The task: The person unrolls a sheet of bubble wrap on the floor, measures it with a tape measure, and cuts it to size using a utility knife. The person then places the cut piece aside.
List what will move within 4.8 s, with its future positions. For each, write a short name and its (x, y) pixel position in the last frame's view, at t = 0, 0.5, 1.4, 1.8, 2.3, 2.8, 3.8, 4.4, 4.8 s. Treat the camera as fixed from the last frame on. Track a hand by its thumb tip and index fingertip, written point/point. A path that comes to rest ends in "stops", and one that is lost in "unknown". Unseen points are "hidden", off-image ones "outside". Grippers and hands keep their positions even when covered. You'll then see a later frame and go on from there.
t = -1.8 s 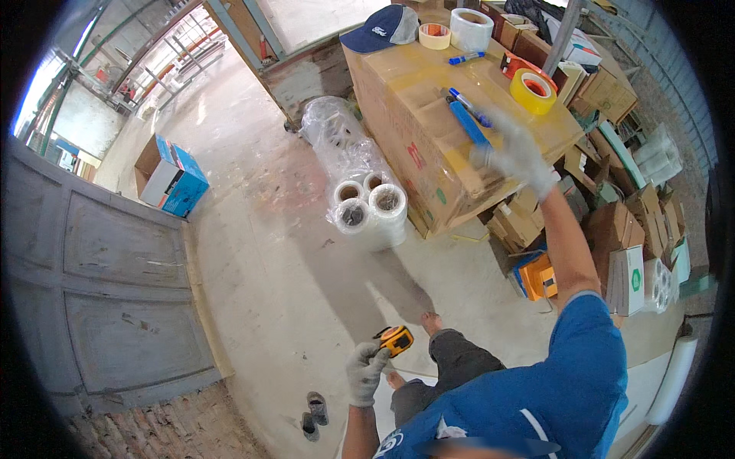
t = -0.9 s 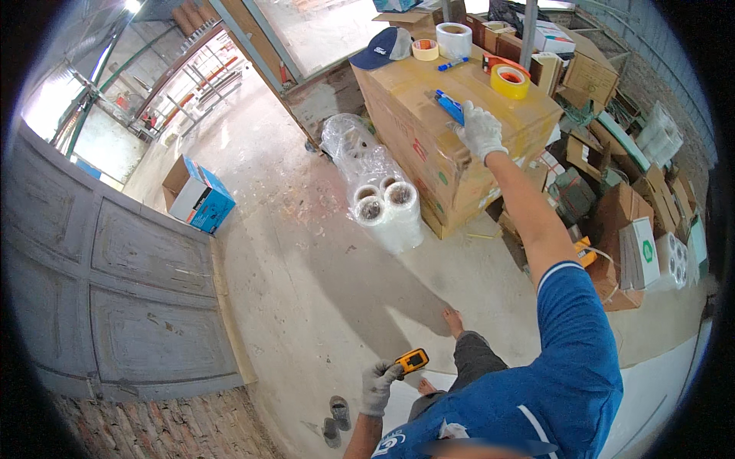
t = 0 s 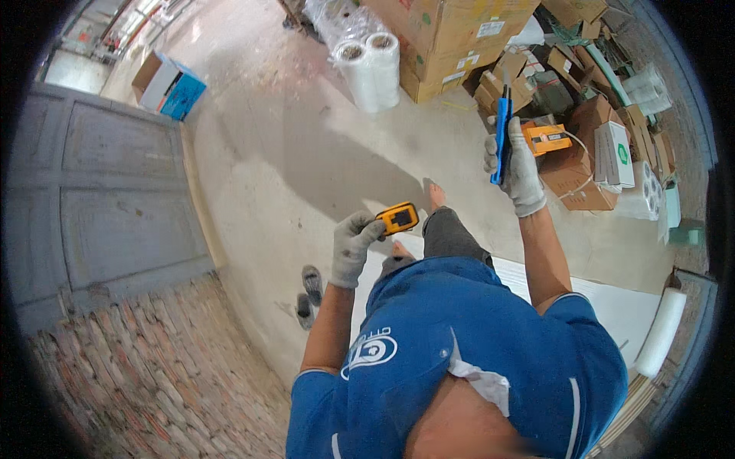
yellow and black tape measure: (396, 218) (467, 272) (549, 331) (520, 349) (529, 359) (542, 278) (434, 84) (401, 49) (391, 49)
blue utility knife: (502, 135) (528, 213) (571, 323) (531, 335) (535, 339) (542, 265) (437, 67) (403, 34) (396, 34)
left hand: (379, 225)/(380, 226) (451, 278)/(448, 276) (539, 332)/(534, 331) (509, 352)/(506, 348) (353, 338)/(363, 336) (370, 201)/(381, 204) (316, 63)/(323, 70) (336, 41)/(339, 46) (377, 25)/(381, 27)
right hand: (508, 117)/(489, 119) (529, 212)/(514, 209) (567, 342)/(543, 314) (526, 359)/(513, 342) (527, 350)/(520, 336) (533, 285)/(521, 275) (422, 77)/(425, 82) (398, 45)/(403, 53) (387, 46)/(393, 53)

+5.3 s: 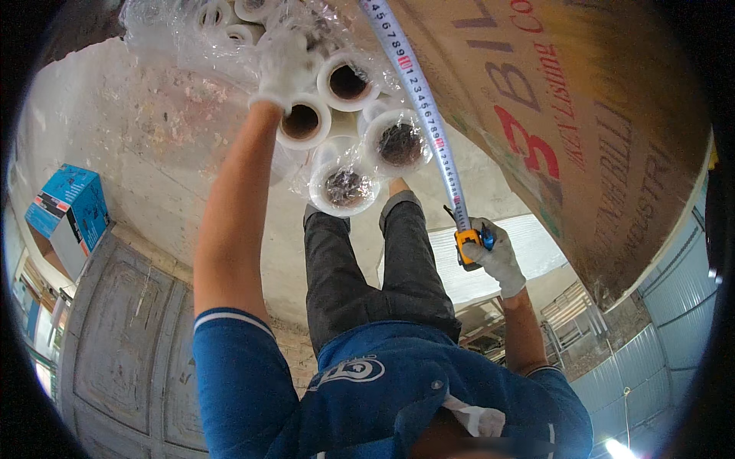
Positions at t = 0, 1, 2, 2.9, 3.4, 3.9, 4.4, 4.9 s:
yellow and black tape measure: (469, 248) (461, 242) (428, 251) (294, 259) (280, 271) (266, 250) (274, 233) (272, 234)
blue utility knife: (487, 239) (477, 232) (443, 246) (299, 242) (276, 249) (259, 236) (268, 225) (263, 225)
left hand: (330, 62)/(331, 43) (378, 122)/(360, 103) (269, 89)/(253, 83) (270, 235)/(297, 205) (283, 263)/(293, 247) (258, 245)/(276, 231) (265, 232)/(284, 222) (262, 230)/(280, 221)
right hand: (462, 249)/(463, 229) (449, 241)/(454, 223) (422, 262)/(421, 238) (285, 240)/(297, 210) (284, 170)/(286, 155) (360, 85)/(367, 81) (355, 60)/(360, 57) (368, 76)/(372, 73)

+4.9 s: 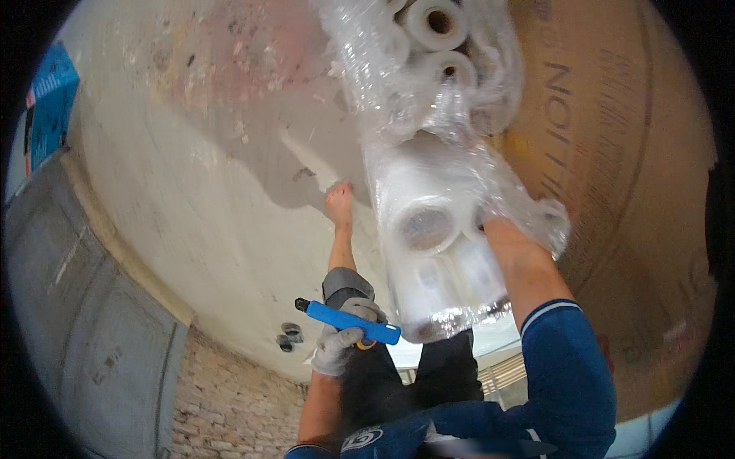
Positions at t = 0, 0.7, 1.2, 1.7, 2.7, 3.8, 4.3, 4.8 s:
yellow and black tape measure: (364, 339) (365, 403) outside outside (492, 417) (466, 427) (482, 421) (487, 419)
blue utility knife: (350, 322) (356, 412) outside outside (487, 434) (461, 435) (484, 427) (495, 426)
blue marker pen: hidden (633, 415) (695, 312) (691, 318) (691, 318) hidden hidden hidden
left hand: (358, 335)/(370, 322) (351, 417)/(371, 362) outside/(443, 434) outside/(492, 449) (504, 412)/(496, 412) (471, 426)/(468, 421) (487, 416)/(484, 414) (491, 417)/(489, 418)
right hand: (470, 180)/(470, 177) (608, 407)/(623, 387) (686, 310)/(685, 299) (648, 361)/(652, 348) (490, 434)/(490, 427) (467, 433)/(466, 424) (480, 428)/(485, 419) (484, 424)/(490, 415)

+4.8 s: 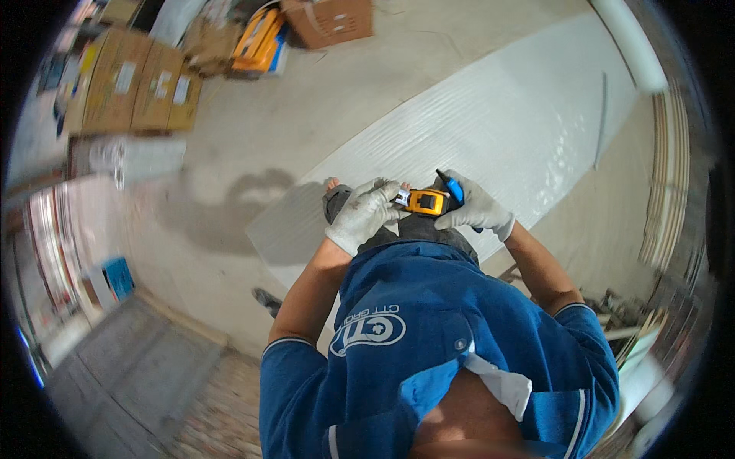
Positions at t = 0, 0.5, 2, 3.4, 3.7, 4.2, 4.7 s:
yellow and black tape measure: (426, 202) (412, 204) (368, 131) (295, 181) (305, 196) (346, 168) (395, 148)
blue utility knife: (452, 188) (452, 164) (428, 123) (477, 95) stops
left hand: (392, 184)/(399, 190) (346, 226)/(349, 221) (272, 228)/(279, 222) (286, 194)/(284, 190) (281, 202)/(284, 199) (273, 221)/(278, 218) (274, 227)/(280, 226)
right hand: (442, 228)/(437, 187) (426, 204)/(414, 192) (389, 136)/(388, 133) (320, 186)/(293, 175) (323, 206)/(311, 203) (357, 175)/(361, 175) (383, 155)/(393, 154)

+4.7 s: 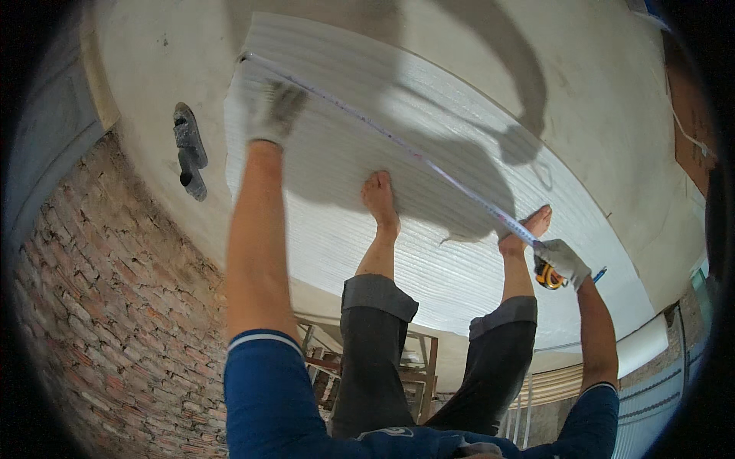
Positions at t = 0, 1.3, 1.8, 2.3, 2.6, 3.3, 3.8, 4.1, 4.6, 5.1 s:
yellow and black tape measure: (549, 273) (543, 238) (547, 227) (612, 306) (618, 297) (604, 266) (592, 255) (592, 254) (591, 253) (624, 291)
left hand: (275, 82)/(287, 85) (470, 144)/(471, 149) (464, 133)/(466, 138) (454, 129)/(454, 135) (456, 126)/(455, 134) (463, 136)/(462, 146) (573, 226)/(566, 226) (571, 220)/(565, 222) (566, 214)/(556, 213) (569, 209)/(562, 213)
right hand: (532, 246)/(536, 261) (534, 221)/(534, 218) (537, 212)/(537, 211) (603, 291)/(601, 294) (611, 283)/(611, 293) (591, 244)/(590, 245) (585, 237)/(586, 244) (586, 240)/(586, 246) (588, 246)/(589, 250) (618, 276)/(617, 273)

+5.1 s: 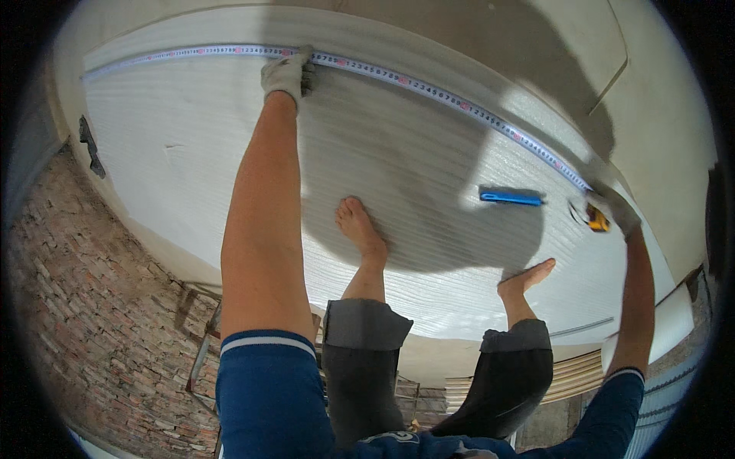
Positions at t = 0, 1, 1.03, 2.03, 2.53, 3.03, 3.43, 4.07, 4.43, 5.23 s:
yellow and black tape measure: (597, 217) (627, 232) (616, 227) (602, 215) (608, 213) (603, 198) (602, 208) (560, 233) (559, 239) (537, 255)
left hand: (311, 47)/(304, 60) (308, 73)/(305, 77) (351, 84)/(345, 80) (582, 172)/(581, 162) (584, 175)/(584, 165) (579, 156)/(580, 146) (579, 165)/(577, 156) (524, 197)/(521, 189) (519, 215)/(513, 208) (499, 231)/(497, 226)
right hand: (586, 197)/(585, 195) (605, 208)/(608, 213) (604, 209)/(607, 214) (592, 198)/(595, 200) (602, 222)/(600, 200) (602, 211)/(600, 198) (601, 216)/(598, 202) (559, 246)/(554, 231) (558, 254)/(552, 244) (528, 265)/(525, 255)

